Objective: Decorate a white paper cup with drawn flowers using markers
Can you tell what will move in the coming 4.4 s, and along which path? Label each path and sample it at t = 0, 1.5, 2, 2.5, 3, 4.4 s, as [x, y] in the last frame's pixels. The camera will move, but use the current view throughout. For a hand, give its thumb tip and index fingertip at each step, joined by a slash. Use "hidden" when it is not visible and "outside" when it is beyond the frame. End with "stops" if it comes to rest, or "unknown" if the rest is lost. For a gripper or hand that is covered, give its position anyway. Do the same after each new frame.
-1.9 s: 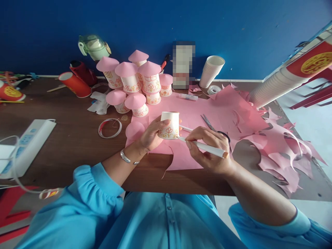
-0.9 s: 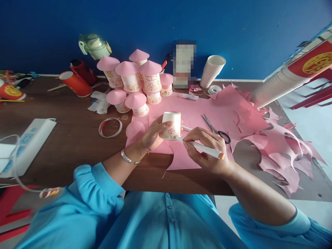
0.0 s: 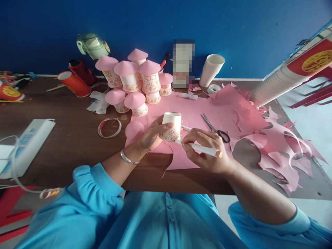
left hand: [174, 123]/[180, 116] [169, 117]/[176, 112] [171, 117]/[176, 111] stops

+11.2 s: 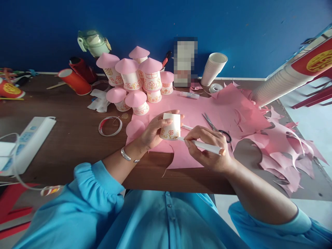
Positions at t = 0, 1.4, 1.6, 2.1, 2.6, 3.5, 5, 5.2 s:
white paper cup with drawn flowers: [171, 127] [171, 126] [171, 126] [171, 127] [171, 127] [171, 129] [177, 115] [177, 115]
white marker with orange end: [201, 145] [202, 147] [202, 147] [201, 146] [200, 148] [194, 125] [211, 140] [210, 140]
left hand: [170, 120]/[180, 112] [170, 120]/[180, 111] [171, 120]/[180, 112] [171, 121]/[180, 112] [171, 121]/[179, 112] [168, 119]/[180, 113] [180, 132]/[186, 114] [180, 132]/[186, 114]
right hand: [190, 139]/[187, 145] [189, 141]/[187, 147] [189, 140]/[187, 147] [188, 140]/[187, 146] [188, 141]/[186, 147] [177, 140]/[179, 119] [197, 135]/[194, 138] [198, 134]/[195, 139]

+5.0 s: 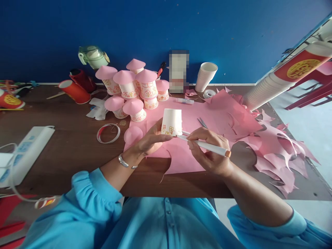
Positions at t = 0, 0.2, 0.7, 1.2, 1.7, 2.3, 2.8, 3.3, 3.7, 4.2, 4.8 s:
white marker with orange end: [204, 145] [203, 144] [202, 144] [203, 143] [204, 144] [205, 142] [208, 143] [203, 144] [203, 145] [205, 145] [205, 137]
left hand: [175, 138]/[180, 120] [176, 138]/[181, 120] [175, 139]/[181, 121] [175, 139]/[180, 121] [176, 139]/[181, 122] [176, 139]/[181, 121] [176, 139]/[180, 121] [176, 140]/[179, 125] [176, 140]/[179, 123] [176, 141]/[180, 124] [168, 130]/[175, 114]
right hand: [191, 140]/[188, 143] [192, 139]/[189, 144] [190, 139]/[188, 143] [191, 138]/[189, 142] [191, 139]/[188, 143] [192, 137]/[190, 141] [193, 138]/[192, 142] [191, 140]/[188, 144] [189, 139]/[187, 144] [191, 140]/[189, 145] [193, 135]/[188, 126]

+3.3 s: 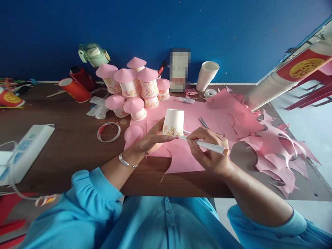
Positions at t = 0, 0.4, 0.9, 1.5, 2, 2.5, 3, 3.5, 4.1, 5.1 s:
white marker with orange end: [204, 144] [204, 144] [206, 144] [206, 137] [207, 123] [199, 122] [210, 134] [207, 149] [206, 148] [205, 150]
left hand: [177, 139]/[180, 124] [177, 139]/[180, 122] [177, 140]/[181, 123] [169, 129]/[176, 113] [167, 129]/[178, 116] [178, 139]/[184, 125] [180, 135]/[179, 120] [181, 136]/[178, 124] [179, 136]/[179, 128] [180, 136]/[180, 127]
right hand: [192, 139]/[189, 143] [190, 139]/[188, 143] [192, 139]/[190, 145] [194, 134]/[190, 125] [180, 139]/[194, 115] [181, 135]/[185, 117] [198, 137]/[195, 121] [194, 141]/[196, 138] [195, 141]/[192, 141] [192, 142]/[191, 144]

